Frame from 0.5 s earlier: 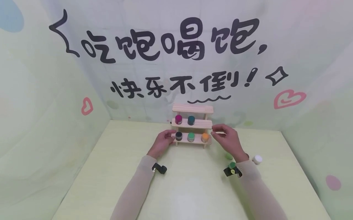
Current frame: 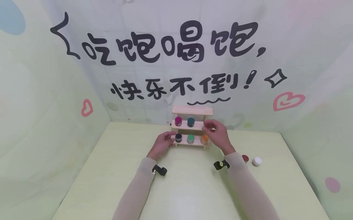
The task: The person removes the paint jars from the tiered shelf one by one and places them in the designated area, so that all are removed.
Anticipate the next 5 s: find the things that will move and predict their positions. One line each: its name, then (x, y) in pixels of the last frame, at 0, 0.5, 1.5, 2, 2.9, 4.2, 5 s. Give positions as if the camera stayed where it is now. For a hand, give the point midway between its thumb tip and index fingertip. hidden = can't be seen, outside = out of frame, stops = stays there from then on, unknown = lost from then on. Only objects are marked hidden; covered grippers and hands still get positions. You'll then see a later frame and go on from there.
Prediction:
dark teal paint jar: (191, 122) (191, 122) (193, 123) (197, 125) (209, 134) (237, 153) (252, 167)
right hand: (205, 126) (198, 121) (192, 122) (197, 124) (209, 133) (239, 154) (254, 169)

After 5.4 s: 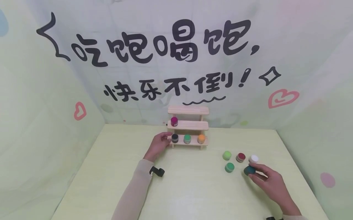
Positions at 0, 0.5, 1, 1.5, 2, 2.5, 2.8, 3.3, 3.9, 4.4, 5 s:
right hand: (251, 170) (246, 171) (246, 169) (246, 159) (233, 151) (219, 144) (212, 139) (194, 128) (181, 121) (174, 119) (174, 121)

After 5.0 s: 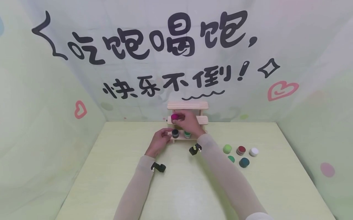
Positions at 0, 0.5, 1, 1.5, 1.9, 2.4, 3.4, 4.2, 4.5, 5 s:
magenta paint jar: (175, 117) (178, 120) (184, 123) (194, 128) (201, 131) (213, 138) (236, 147) (255, 155) (259, 159) (260, 164)
right hand: (173, 118) (177, 119) (184, 123) (194, 129) (201, 132) (213, 138) (237, 148) (257, 155) (261, 160) (261, 164)

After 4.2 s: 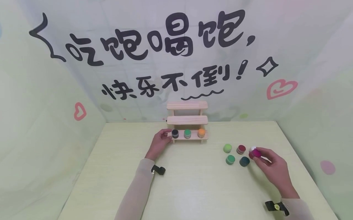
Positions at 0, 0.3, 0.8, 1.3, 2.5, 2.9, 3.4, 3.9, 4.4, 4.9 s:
magenta paint jar: (255, 153) (259, 158) (260, 162) (258, 163) hidden (258, 162) stops
right hand: (257, 154) (261, 159) (261, 163) (261, 163) (239, 140) (228, 134) (213, 131) (204, 130) (201, 131) (201, 131)

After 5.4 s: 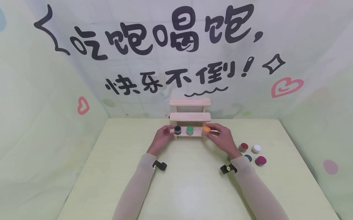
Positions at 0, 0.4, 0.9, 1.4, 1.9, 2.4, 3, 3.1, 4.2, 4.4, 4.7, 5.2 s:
orange paint jar: (206, 130) (211, 133) (216, 142) (222, 150) (229, 159) (235, 166) (236, 171) stops
right hand: (206, 130) (211, 134) (217, 142) (224, 151) (230, 160) (236, 166) (237, 173) (237, 173) (238, 161) (233, 157) (225, 149) (215, 138)

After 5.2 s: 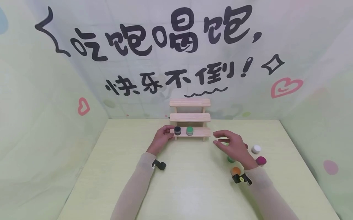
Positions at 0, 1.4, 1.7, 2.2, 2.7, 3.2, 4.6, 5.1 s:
mint green paint jar: (190, 131) (189, 130) (188, 131) (191, 133) (200, 135) (208, 140) (234, 157) (246, 164)
right hand: (215, 139) (189, 129) (188, 131) (190, 132) (199, 135) (208, 140) (234, 157) (247, 165)

